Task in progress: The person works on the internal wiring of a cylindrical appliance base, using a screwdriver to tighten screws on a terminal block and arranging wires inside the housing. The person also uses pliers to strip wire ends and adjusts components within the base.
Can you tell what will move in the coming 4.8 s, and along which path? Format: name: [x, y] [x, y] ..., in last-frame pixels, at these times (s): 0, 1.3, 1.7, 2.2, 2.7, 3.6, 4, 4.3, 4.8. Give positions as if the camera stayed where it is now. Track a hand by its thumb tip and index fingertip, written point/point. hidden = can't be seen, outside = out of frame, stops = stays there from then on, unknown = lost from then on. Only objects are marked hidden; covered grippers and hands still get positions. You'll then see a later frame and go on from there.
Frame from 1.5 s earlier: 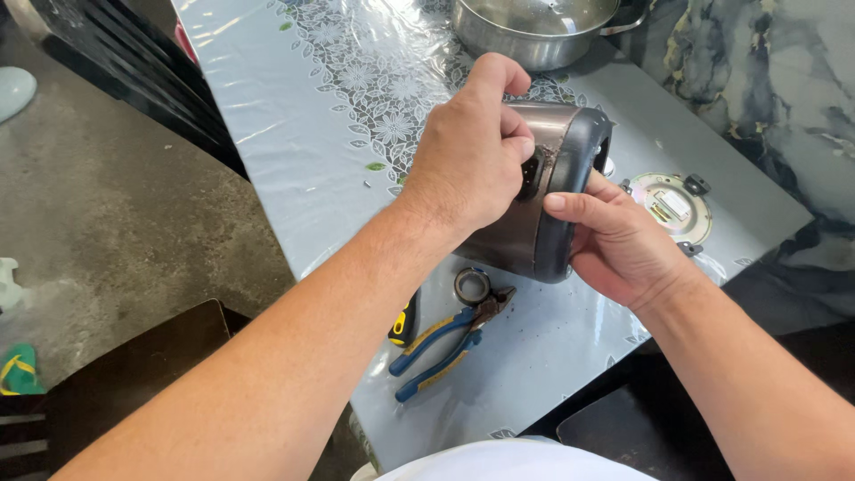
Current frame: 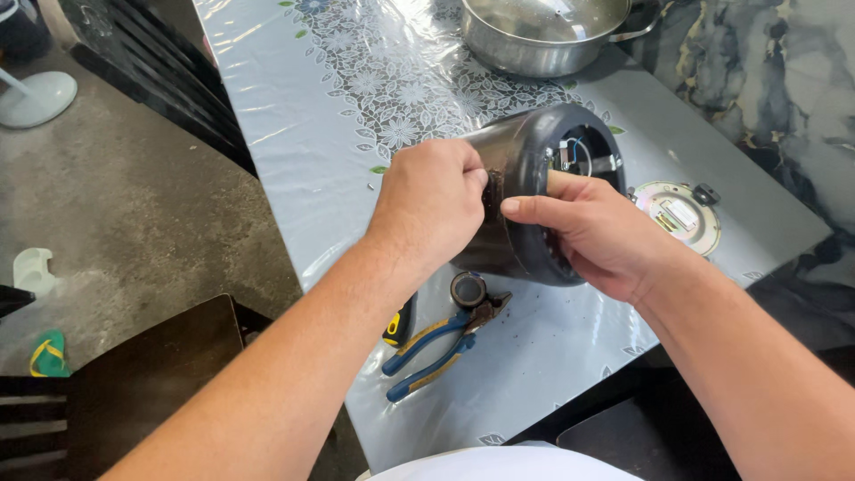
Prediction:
dark cylindrical appliance body: [532, 195] [526, 205] [517, 205] [506, 196] stops
black and yellow screwdriver: [401, 317] [401, 317] [389, 284] [377, 281] [368, 289] [363, 284] [368, 282] [356, 284] [363, 292]
left hand: [480, 177]/[481, 177] [444, 210]/[446, 222] [399, 294]/[379, 288] [388, 279]/[399, 292] [378, 288]/[389, 298] [367, 272]/[381, 292] [381, 280]/[376, 297] [380, 293]/[363, 286] [388, 294]/[375, 292]
right hand: [514, 202]/[503, 197] [487, 238]/[469, 220] [489, 240]/[471, 223] [496, 237]/[474, 220] [494, 237]/[472, 221] [498, 242]/[472, 227] [498, 241]/[475, 228] stops

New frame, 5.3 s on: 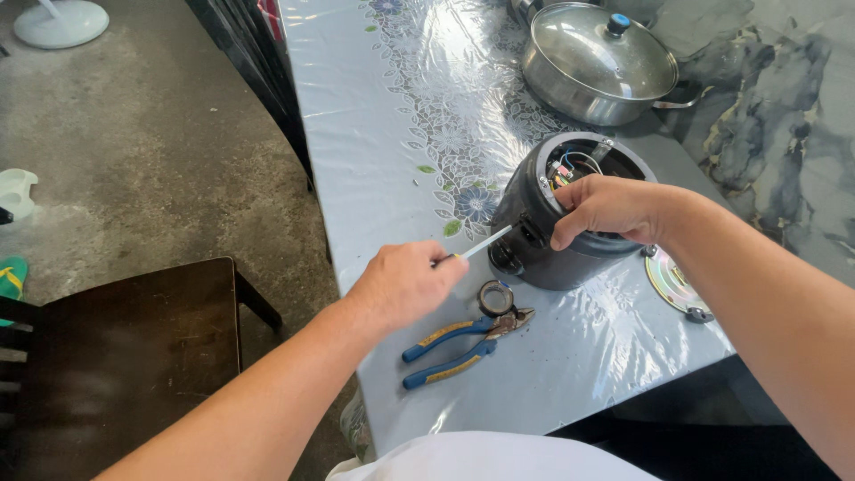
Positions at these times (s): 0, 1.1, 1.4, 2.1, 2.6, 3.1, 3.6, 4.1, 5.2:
black and yellow screwdriver: [448, 262] [450, 268] [447, 262] [445, 267] [447, 270] [452, 263] [452, 275] [473, 281] [454, 291]
left hand: [456, 266]/[439, 275] [452, 261]/[447, 281] [454, 271]/[442, 262] [438, 258]/[443, 268] [433, 259]/[442, 270] [446, 270]/[449, 257] [459, 279]/[446, 287] [472, 263]/[485, 261] [451, 284]/[457, 296]
right hand: [558, 246]/[537, 231] [557, 242]/[537, 229] [556, 243]/[539, 232] [558, 248]/[539, 236] [554, 258]/[541, 232] [534, 251]/[543, 224] [540, 253]/[540, 224] stops

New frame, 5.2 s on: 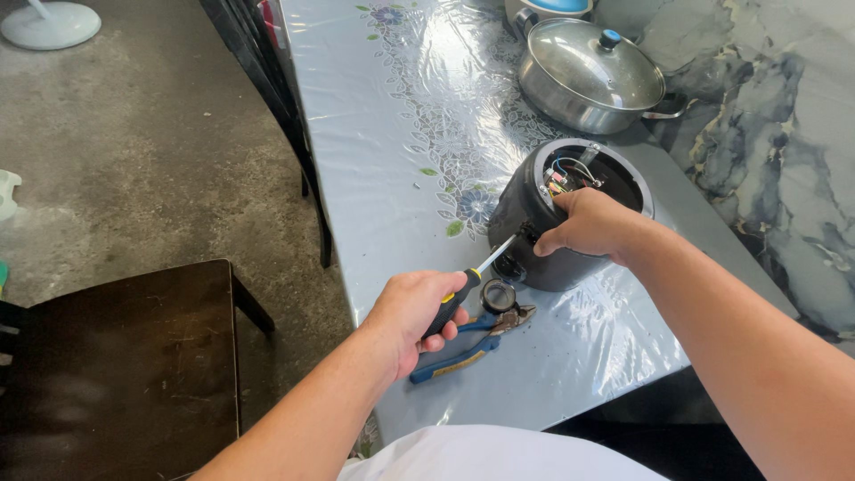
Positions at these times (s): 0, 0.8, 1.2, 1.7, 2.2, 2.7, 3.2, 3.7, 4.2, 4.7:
left hand: [458, 278]/[464, 291] [457, 277]/[462, 290] [453, 268]/[463, 288] [459, 272]/[465, 285] [465, 295]/[458, 284] [462, 282]/[457, 276] [458, 279]/[452, 274] [458, 279]/[457, 280] [462, 273]/[461, 275] [473, 292]/[471, 293]

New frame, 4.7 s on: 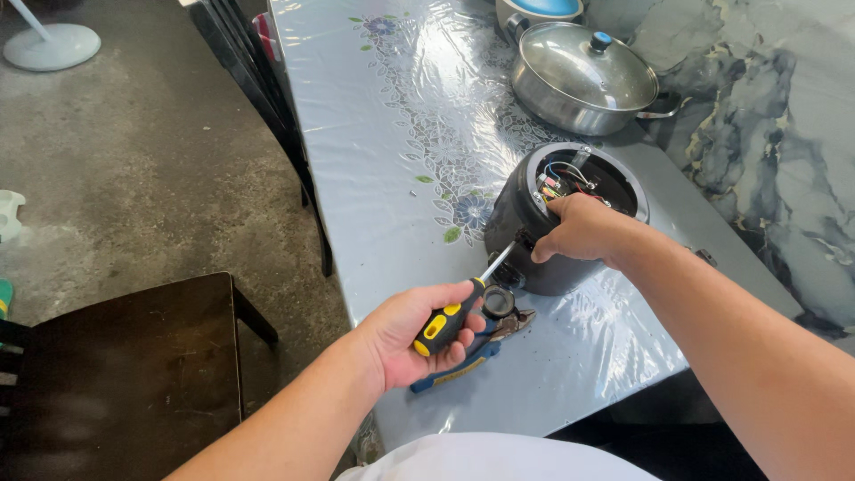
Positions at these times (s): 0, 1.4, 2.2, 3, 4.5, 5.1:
black and yellow screwdriver: [466, 297] [397, 187] [417, 180] [443, 268] [437, 323] [439, 307]
left hand: [471, 299]/[469, 301] [406, 198]/[393, 199] [419, 192]/[412, 193] [460, 288]/[451, 293] [437, 315]/[446, 325] [438, 300]/[447, 310]
right hand: [538, 260]/[533, 232] [421, 253]/[421, 247] [428, 238]/[423, 241] [469, 291]/[455, 295] [505, 259]/[494, 259] [510, 256]/[502, 258]

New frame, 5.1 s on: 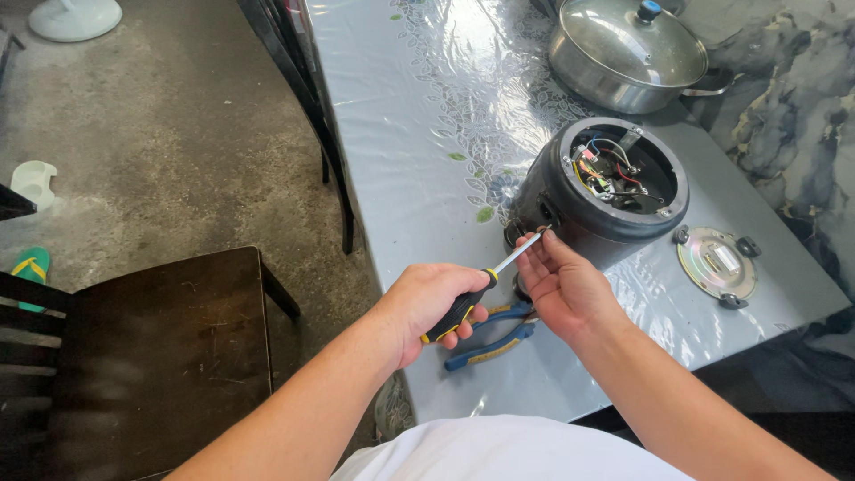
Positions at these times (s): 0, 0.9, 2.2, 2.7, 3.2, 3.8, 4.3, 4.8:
black and yellow screwdriver: [481, 285] [476, 259] [485, 268] [489, 269] [490, 264] stops
left hand: [481, 277]/[488, 288] [475, 251]/[476, 263] [486, 262]/[487, 273] [486, 262]/[479, 287] [478, 259]/[483, 272] [485, 262]/[472, 288] [491, 260]/[469, 281] [495, 267]/[471, 269]
right hand: [551, 233]/[542, 236] [556, 231]/[548, 233] [571, 233]/[584, 218] [564, 238]/[580, 216] [569, 232]/[576, 208] stops

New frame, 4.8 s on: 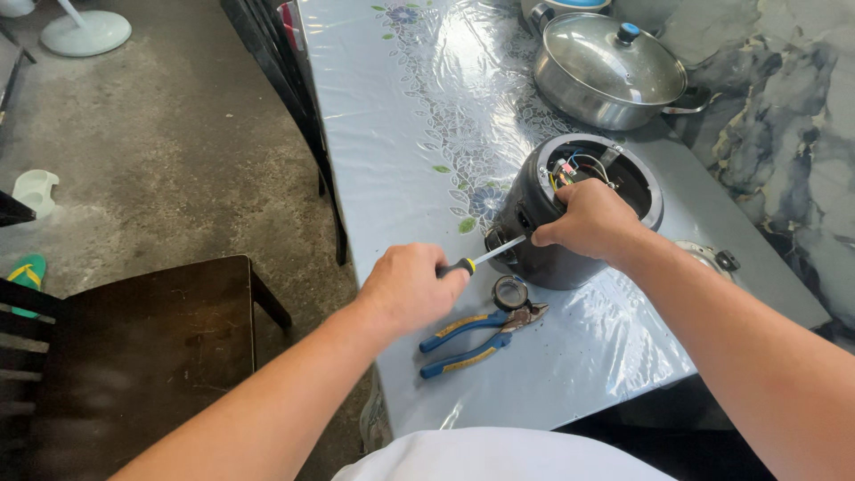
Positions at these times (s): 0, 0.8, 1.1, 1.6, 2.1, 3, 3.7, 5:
left hand: [466, 274]/[444, 276] [451, 292]/[455, 258] [455, 259]/[465, 285] [455, 262]/[463, 286] [470, 281]/[469, 292] [474, 278]/[467, 291] [467, 283]/[456, 276] [475, 279]/[461, 272]

